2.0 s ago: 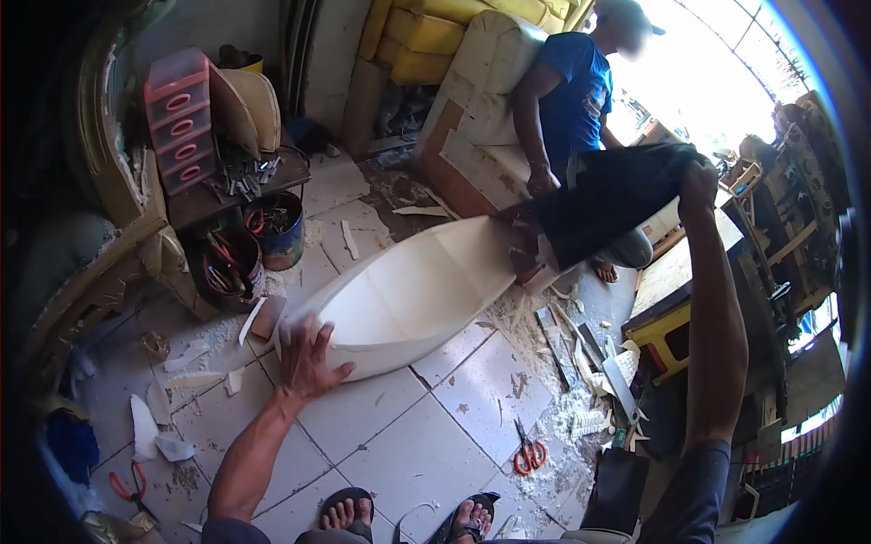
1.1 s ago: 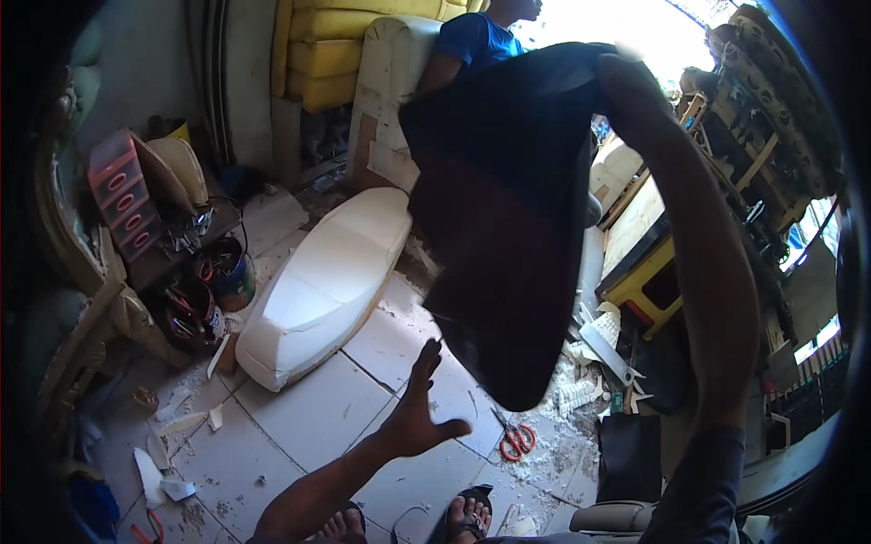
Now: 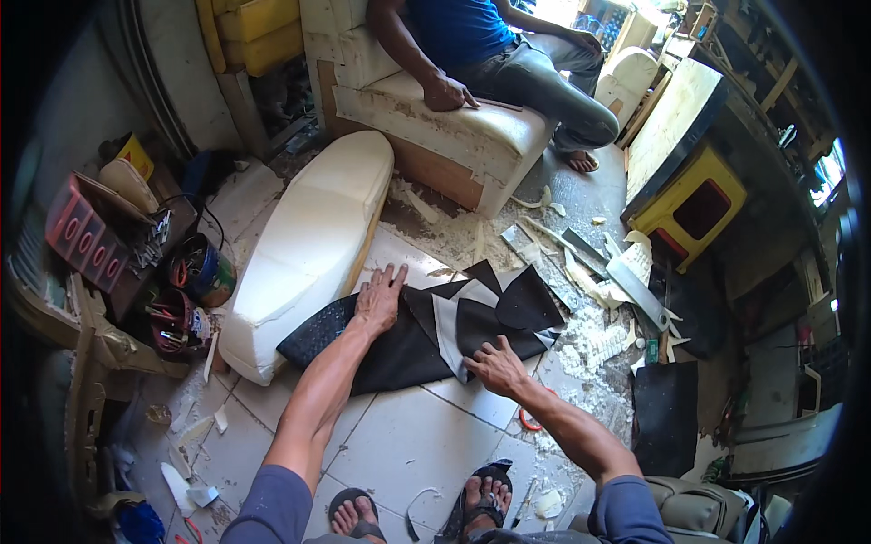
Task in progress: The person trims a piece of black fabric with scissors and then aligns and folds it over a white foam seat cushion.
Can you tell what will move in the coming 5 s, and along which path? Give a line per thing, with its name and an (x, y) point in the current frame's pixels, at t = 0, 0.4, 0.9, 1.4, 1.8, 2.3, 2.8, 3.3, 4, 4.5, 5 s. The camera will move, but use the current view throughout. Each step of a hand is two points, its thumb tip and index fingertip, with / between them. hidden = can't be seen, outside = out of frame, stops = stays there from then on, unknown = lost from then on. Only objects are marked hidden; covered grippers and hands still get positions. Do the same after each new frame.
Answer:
black fabric seat cover: (415, 336) (432, 338) (361, 483) (378, 464) (386, 461) (368, 478) (362, 464) (367, 457) stops
left hand: (390, 302)/(402, 272) (334, 380)/(347, 370) outside outside outside outside (272, 467)/(268, 461) (274, 457)/(270, 454) (259, 460)/(250, 456) stops
right hand: (479, 374)/(468, 362) (546, 356)/(549, 345) (507, 496)/(514, 481) (521, 357)/(522, 338) (483, 497)/(463, 479) (491, 527)/(484, 511) (456, 393)/(464, 380) (469, 373)/(472, 369) (464, 363)/(469, 360) (482, 365)/(489, 362) (476, 357)/(483, 353)

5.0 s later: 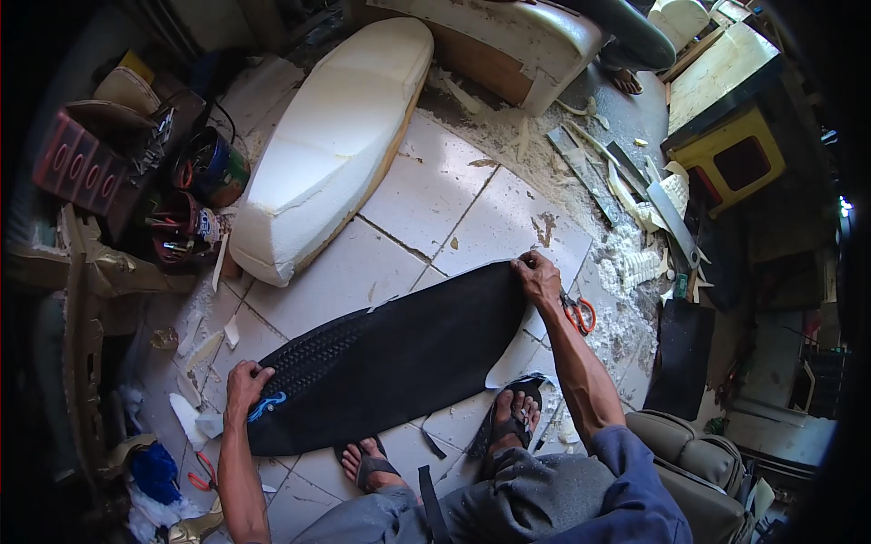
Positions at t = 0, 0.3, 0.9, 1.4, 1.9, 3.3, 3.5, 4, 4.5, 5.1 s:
black fabric seat cover: (388, 360) (389, 357) (391, 357) (392, 345) (390, 339) (396, 337) (405, 336) stops
orange-handled scissors: (577, 311) (577, 311) (577, 311) (577, 311) (577, 311) (560, 327) (514, 420) (504, 417) (505, 415) (503, 408)
left hand: (270, 373)/(259, 375) (271, 369)/(259, 375) (323, 369)/(309, 343) (338, 362)/(323, 334) (469, 362)/(479, 335) (463, 377)/(468, 369) stops
right hand: (515, 259)/(520, 257) (517, 257)/(523, 255) (434, 332)/(438, 300) (482, 307)/(493, 283) (538, 377)/(539, 366) (545, 340)/(558, 331) (501, 417)/(512, 421) (490, 413)/(494, 418) (485, 416)/(488, 424) (482, 404)/(489, 417)

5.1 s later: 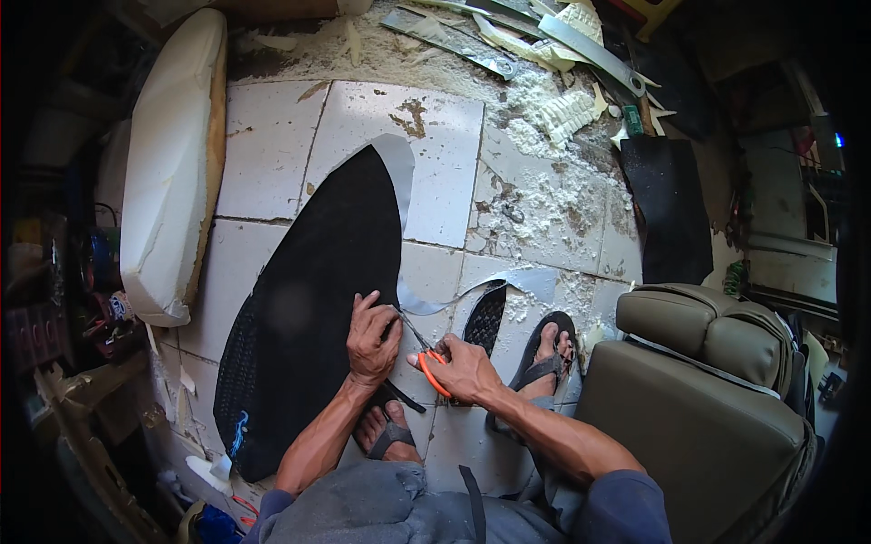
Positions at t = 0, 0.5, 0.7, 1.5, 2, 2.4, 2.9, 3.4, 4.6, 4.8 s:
orange-handled scissors: (427, 356) (424, 346) (425, 347) (412, 348) (395, 348) (390, 344) (385, 333) (386, 325) (401, 306) (397, 293)
left hand: (396, 321)/(395, 314) (398, 324)/(398, 318) (398, 324)/(398, 318) (392, 316)/(388, 312) (383, 311)/(381, 305) (375, 307)/(373, 304) (368, 304)/(366, 303) (363, 303)/(361, 302) (358, 308)/(353, 306) (354, 306)/(351, 305)
right hand: (416, 354)/(442, 360) (412, 346)/(435, 347) (412, 347)/(435, 348) (398, 353)/(415, 355) (392, 345)/(403, 350) (381, 337)/(397, 345) (376, 322)/(391, 338) (380, 312)/(393, 325) (391, 291)/(409, 309) (391, 281)/(408, 299)

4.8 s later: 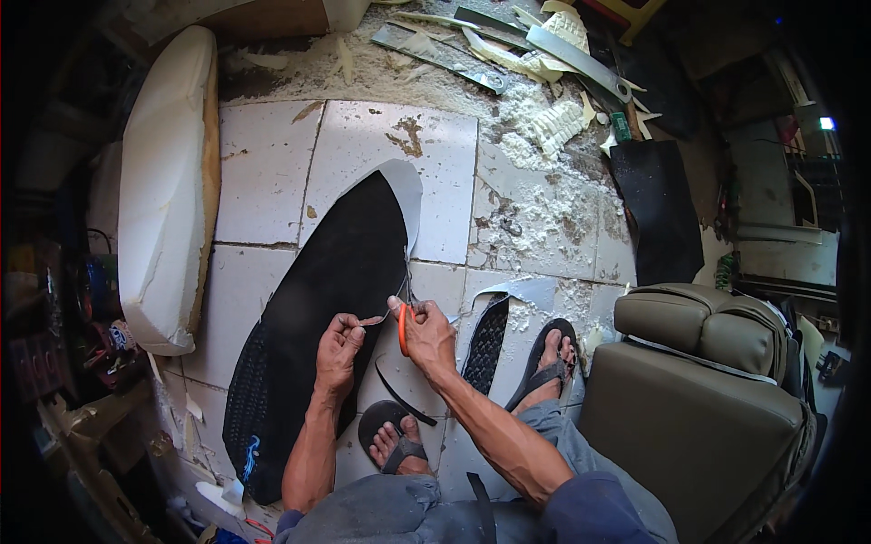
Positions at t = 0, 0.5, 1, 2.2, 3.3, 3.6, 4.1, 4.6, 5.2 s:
orange-handled scissors: (406, 311) (410, 306) (421, 287) (421, 296) (411, 263) (413, 280) (413, 276) (417, 276) (423, 276)
right hand: (399, 300)/(415, 316) (401, 293)/(420, 313) (406, 278)/(427, 299) (408, 284)/(424, 302) (394, 252)/(420, 273) (396, 268)/(419, 290) (397, 265)/(424, 284) (400, 265)/(421, 292) (406, 263)/(425, 288)

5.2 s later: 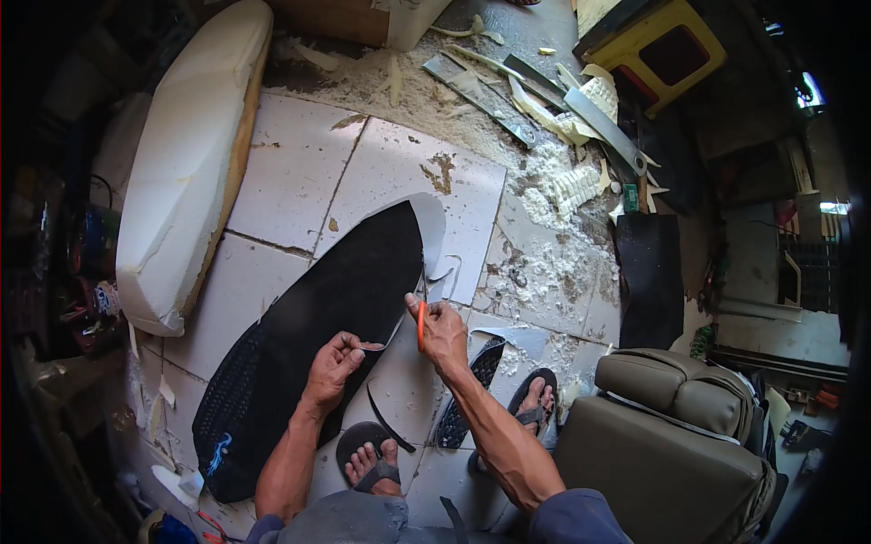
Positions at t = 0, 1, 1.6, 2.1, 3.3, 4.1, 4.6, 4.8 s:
orange-handled scissors: (423, 309) (424, 287) (436, 272) (438, 264) (439, 252) (441, 253) (436, 251) (428, 249)
left hand: (363, 351)/(358, 350) (357, 354)/(354, 351) (356, 354)/(354, 351) (354, 357)/(352, 354) (347, 362)/(348, 357) stops
right hand: (411, 294)/(422, 320) (415, 276)/(426, 295) (421, 262)/(440, 283) (428, 252)/(443, 272) (431, 261)/(442, 268) (425, 264)/(447, 261) (425, 247)/(446, 258) (420, 247)/(441, 258)

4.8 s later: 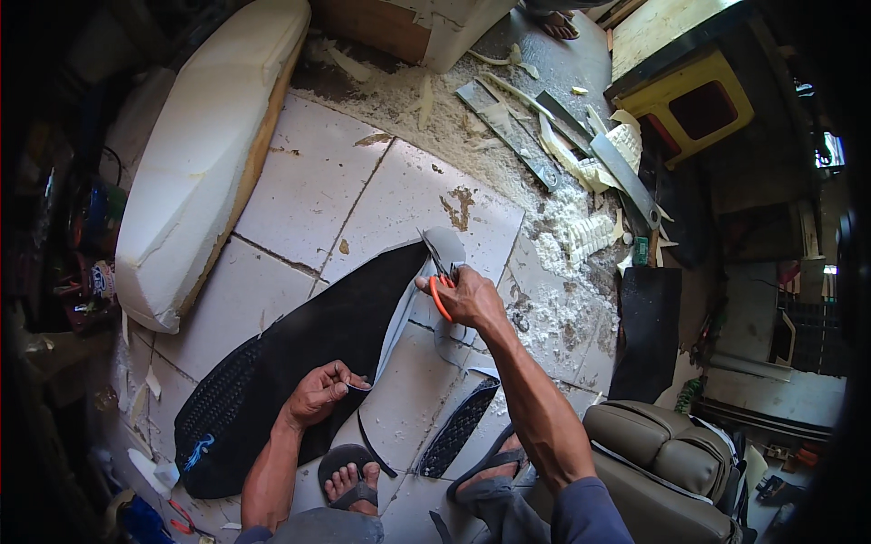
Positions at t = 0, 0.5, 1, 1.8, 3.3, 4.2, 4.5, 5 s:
black fabric seat cover: (302, 362) (309, 363) (321, 329) (332, 319) (299, 401) (731, 508) hidden hidden
white foam seat cushion: (207, 160) (207, 160) (207, 160) (207, 160) (207, 160) (178, 269) hidden hidden
orange-handled scissors: (440, 282) (496, 272) (469, 369) (419, 385) (495, 397) stops
left hand: (348, 388)/(346, 383) (354, 381)/(352, 376) (417, 341)/(416, 336) (421, 343)/(419, 335) (399, 381)/(394, 370) (272, 371)/(218, 322) unknown
right hand: (432, 279)/(451, 291) (482, 268)/(491, 286) (468, 350)/(479, 357) (415, 376)/(425, 387) (443, 374)/(425, 360) unknown

